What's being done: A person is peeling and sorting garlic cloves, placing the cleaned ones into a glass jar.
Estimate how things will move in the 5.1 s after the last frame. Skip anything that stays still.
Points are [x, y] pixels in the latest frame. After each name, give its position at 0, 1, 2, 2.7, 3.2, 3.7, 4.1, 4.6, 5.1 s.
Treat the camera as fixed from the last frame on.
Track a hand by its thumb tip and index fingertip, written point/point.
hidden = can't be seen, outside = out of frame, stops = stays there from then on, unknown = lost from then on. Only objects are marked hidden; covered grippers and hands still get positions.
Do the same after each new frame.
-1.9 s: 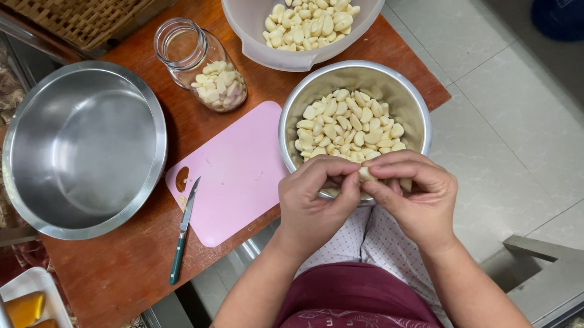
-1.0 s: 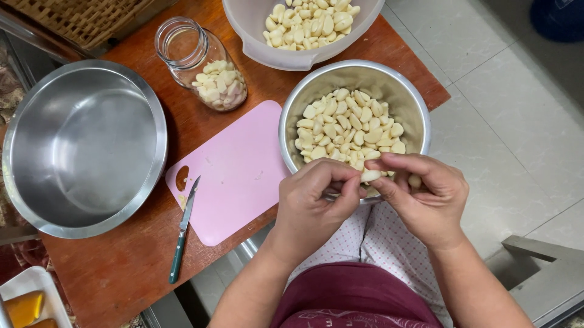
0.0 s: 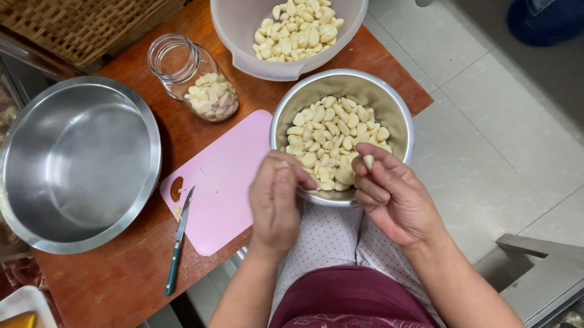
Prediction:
peeled garlic clove: [369, 161] [448, 153] [452, 151] [430, 162] [415, 169] [416, 177] [416, 179] [412, 182] [410, 183]
peeled garlic clove: hidden hidden hidden [385, 138] [379, 155] [380, 160] [378, 164] stops
left hand: [283, 166]/[307, 183] [235, 153]/[239, 134] [356, 147]/[357, 142] [380, 142]/[380, 129] [365, 153]/[375, 146] [370, 165]/[371, 150] [365, 158]/[369, 158] [362, 167]/[368, 160] [363, 168]/[368, 163]
right hand: [374, 164]/[359, 146] [464, 119]/[450, 148] [471, 119]/[451, 106] [402, 141]/[394, 128] [386, 156]/[380, 145] [375, 168]/[383, 148] [375, 168]/[378, 151] stops

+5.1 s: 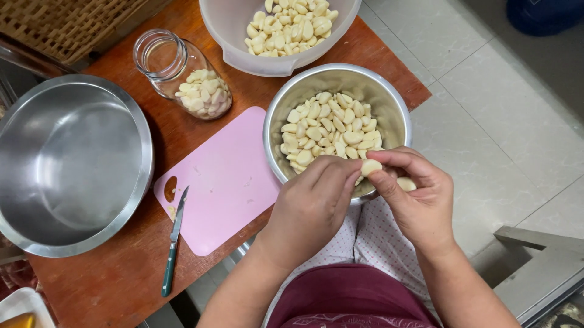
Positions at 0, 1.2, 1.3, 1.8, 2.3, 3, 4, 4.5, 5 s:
peeled garlic clove: [370, 167] [364, 173] [365, 172] [361, 178] [361, 172] [361, 173] [365, 180] [365, 180] [366, 169]
left hand: [358, 171]/[363, 166] [353, 175]/[358, 174] [355, 176]/[358, 175] [346, 173]/[346, 180] [347, 171]/[351, 172] [353, 179]/[352, 183] [350, 180]/[349, 181] [352, 180]/[354, 179] [331, 172]/[332, 195]
right hand: [368, 171]/[372, 153] [367, 170]/[360, 157] [367, 172]/[362, 158] [365, 178]/[358, 164] [367, 172]/[360, 158] [363, 174]/[358, 161] [365, 187]/[370, 162] [368, 185]/[368, 164] [375, 172]/[362, 153]

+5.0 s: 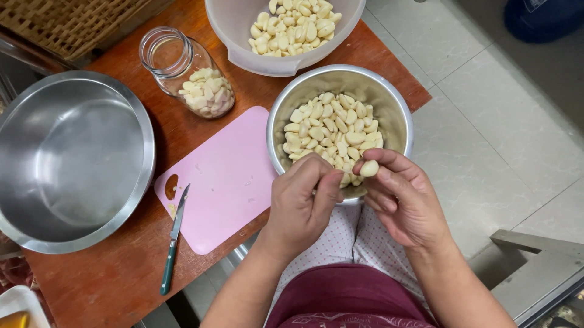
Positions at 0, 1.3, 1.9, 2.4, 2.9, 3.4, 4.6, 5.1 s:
peeled garlic clove: hidden [379, 190] [359, 198] [361, 191] [362, 184] [354, 182] [345, 180] [335, 180]
peeled garlic clove: hidden hidden hidden hidden hidden [355, 171] [349, 166] [326, 172]
peeled garlic clove: [369, 169] [366, 163] [346, 181] [351, 160] [356, 169] [350, 159] [345, 152] [336, 162]
left hand: [336, 170]/[336, 193] [247, 172]/[247, 169] [334, 179]/[339, 171] [256, 143]/[260, 141] [275, 149]/[268, 154] [329, 176]/[300, 126] [296, 153]/[284, 129] [298, 147]/[326, 131]
right hand: [377, 171]/[365, 153] [378, 160]/[359, 149] [357, 168]/[334, 170] [363, 154]/[332, 155] [358, 149]/[348, 159] [365, 129]/[328, 114] [386, 130]/[333, 124] [461, 138]/[370, 110]

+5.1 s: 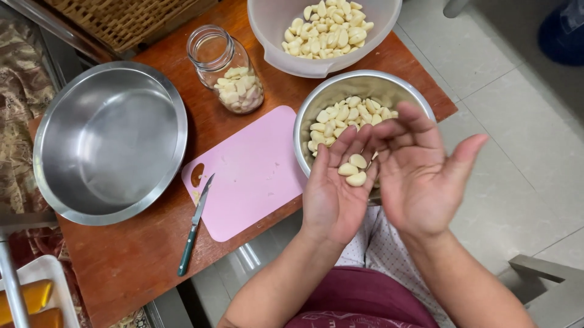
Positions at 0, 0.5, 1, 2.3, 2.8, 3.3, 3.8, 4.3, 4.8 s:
peeled garlic clove: [356, 179] [310, 139] hidden hidden hidden hidden hidden hidden hidden
peeled garlic clove: [348, 169] [293, 125] hidden hidden hidden hidden hidden hidden hidden
peeled garlic clove: [358, 161] [306, 118] hidden hidden hidden hidden hidden hidden hidden
left hand: [322, 144]/[351, 131] [314, 120]/[305, 93] [209, 31]/[223, 21] [268, 178]/[247, 148] [234, 182]/[237, 184] [322, 138]/[326, 120] [358, 143]/[367, 129] [367, 142]/[364, 133] [360, 141]/[362, 131]
right hand: [485, 142]/[398, 110] [452, 126]/[455, 123] [442, 173]/[442, 169] [431, 177]/[421, 181] [420, 128]/[409, 115] [384, 136]/[376, 121] [366, 143]/[373, 140] [373, 142]/[370, 132] [377, 147]/[375, 140]

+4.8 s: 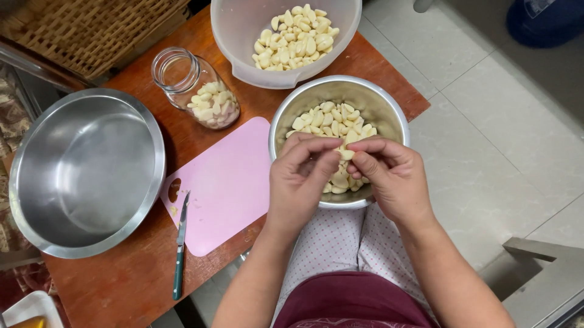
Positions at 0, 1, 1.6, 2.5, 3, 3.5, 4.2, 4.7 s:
peeled garlic clove: [346, 154] [348, 162] [355, 166] [354, 162] [342, 164] [340, 178] [313, 150] hidden
left hand: [334, 151]/[335, 140] [317, 151]/[315, 182] [354, 175]/[346, 153] [339, 166]/[347, 152] [332, 166]/[334, 153] [338, 184]/[339, 171] [336, 140]/[327, 145] [300, 133]/[312, 117]
right hand: [355, 152]/[352, 145] [357, 167]/[352, 150] [365, 167]/[363, 159] [368, 155]/[363, 163] [361, 157]/[356, 154] [343, 182]/[349, 173] [360, 117]/[361, 114] [351, 140]/[340, 130]

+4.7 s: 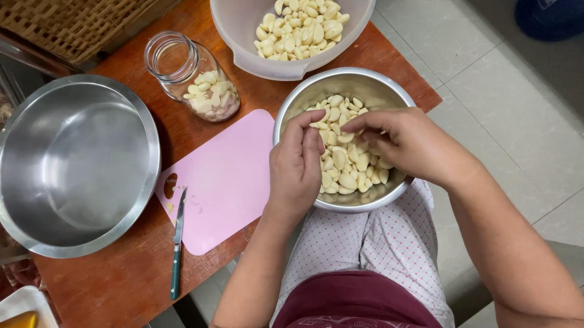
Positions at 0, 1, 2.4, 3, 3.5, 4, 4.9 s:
peeled garlic clove: hidden [370, 166] [375, 175] [378, 174] [371, 175] [349, 178] [221, 208]
left hand: [308, 132]/[321, 115] [345, 154]/[333, 155] [365, 168]/[368, 171] [341, 158]/[349, 153] [372, 178]/[367, 179] [340, 198]/[337, 195] [185, 257]/[179, 248]
right hand: [362, 139]/[350, 129] [375, 179]/[376, 156] [380, 178]/[379, 174] [390, 176]/[381, 160] [374, 188]/[376, 172] [355, 184]/[350, 165] [224, 214]/[217, 206]

